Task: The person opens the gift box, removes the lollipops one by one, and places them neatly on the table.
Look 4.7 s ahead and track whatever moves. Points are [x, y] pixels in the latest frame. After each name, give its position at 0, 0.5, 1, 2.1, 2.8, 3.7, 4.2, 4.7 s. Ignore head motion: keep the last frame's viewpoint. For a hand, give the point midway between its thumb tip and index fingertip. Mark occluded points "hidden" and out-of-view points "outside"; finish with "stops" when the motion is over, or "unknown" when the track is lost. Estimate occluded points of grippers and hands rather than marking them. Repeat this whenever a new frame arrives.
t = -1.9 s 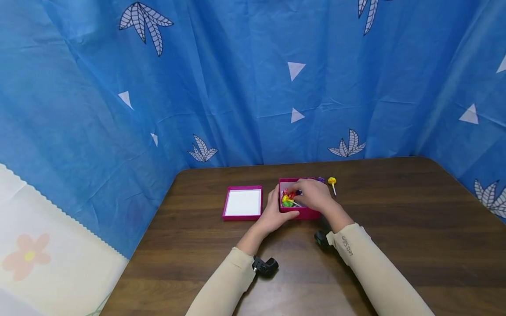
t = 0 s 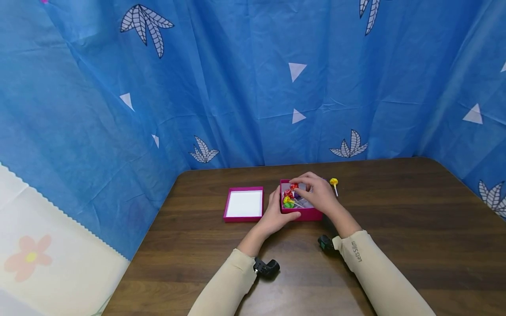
red lollipop: [294, 186] [303, 178] [316, 169] [342, 171] [344, 181] [344, 183] stops
right hand: [293, 187] [302, 178] [316, 168] [345, 169] [347, 177] [347, 180] stops

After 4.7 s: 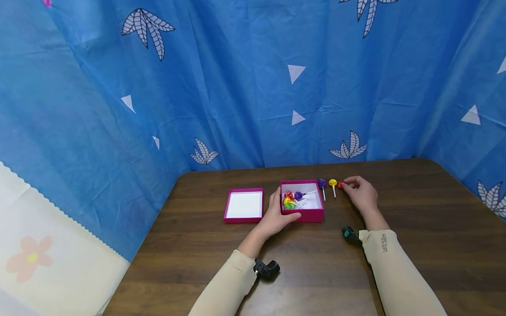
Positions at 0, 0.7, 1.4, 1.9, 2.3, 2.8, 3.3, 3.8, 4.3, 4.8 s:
right hand: [348, 183] [348, 184] [350, 180] [355, 172] [359, 164] [353, 155] [339, 152] [316, 161] [299, 176] [294, 186]

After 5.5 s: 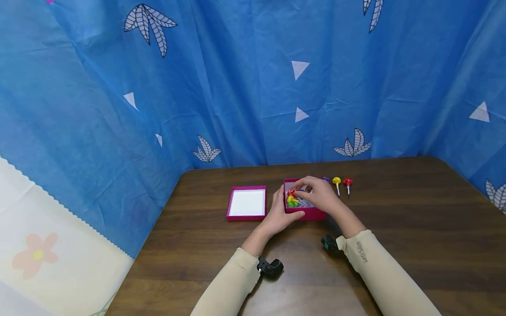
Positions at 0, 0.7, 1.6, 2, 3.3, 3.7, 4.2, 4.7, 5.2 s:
green lollipop: [293, 204] [293, 204] [290, 204] [291, 204] [290, 200] [290, 196] [291, 190] [300, 176] [315, 164]
right hand: [295, 192] [290, 202] [290, 206] [290, 206] [290, 201] [291, 197] [292, 192] [302, 177] [318, 162]

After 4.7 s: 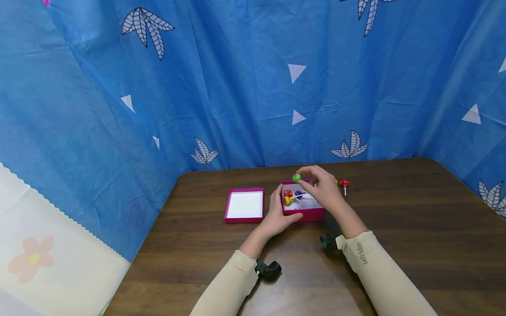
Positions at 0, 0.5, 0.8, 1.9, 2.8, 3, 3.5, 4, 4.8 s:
green lollipop: [297, 178] [313, 166] [332, 159] [357, 173] [355, 182] stops
right hand: [299, 179] [315, 164] [336, 157] [363, 170] [360, 180] [360, 181] [361, 181] [361, 179] [361, 166]

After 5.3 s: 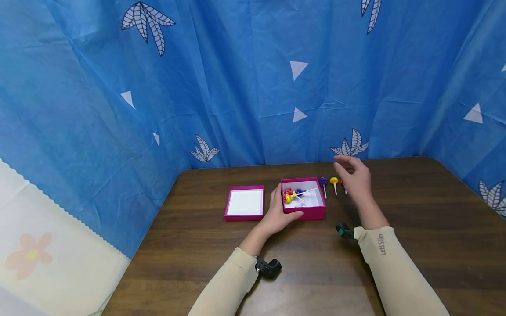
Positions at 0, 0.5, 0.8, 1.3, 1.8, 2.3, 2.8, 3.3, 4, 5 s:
yellow lollipop with red label: hidden hidden hidden hidden hidden [287, 198] [287, 198] [288, 198] [289, 198] [293, 188]
right hand: [337, 160] [304, 171] [295, 182] [291, 193] [288, 207] [287, 210] [287, 210] [287, 211] [288, 210] [294, 187]

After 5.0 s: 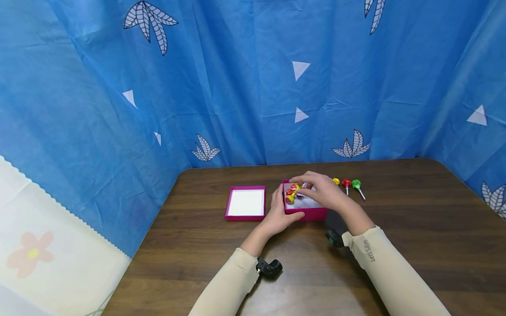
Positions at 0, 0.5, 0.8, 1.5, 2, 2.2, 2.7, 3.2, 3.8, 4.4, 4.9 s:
yellow lollipop with red label: [295, 189] [316, 171] [334, 166] [367, 175] [364, 180] [363, 182] [364, 184] [365, 184] [365, 184] hidden hidden
right hand: [295, 188] [317, 172] [334, 165] [370, 171] [368, 177] [369, 179] [370, 181] [372, 181] [359, 168] [321, 183] [304, 194]

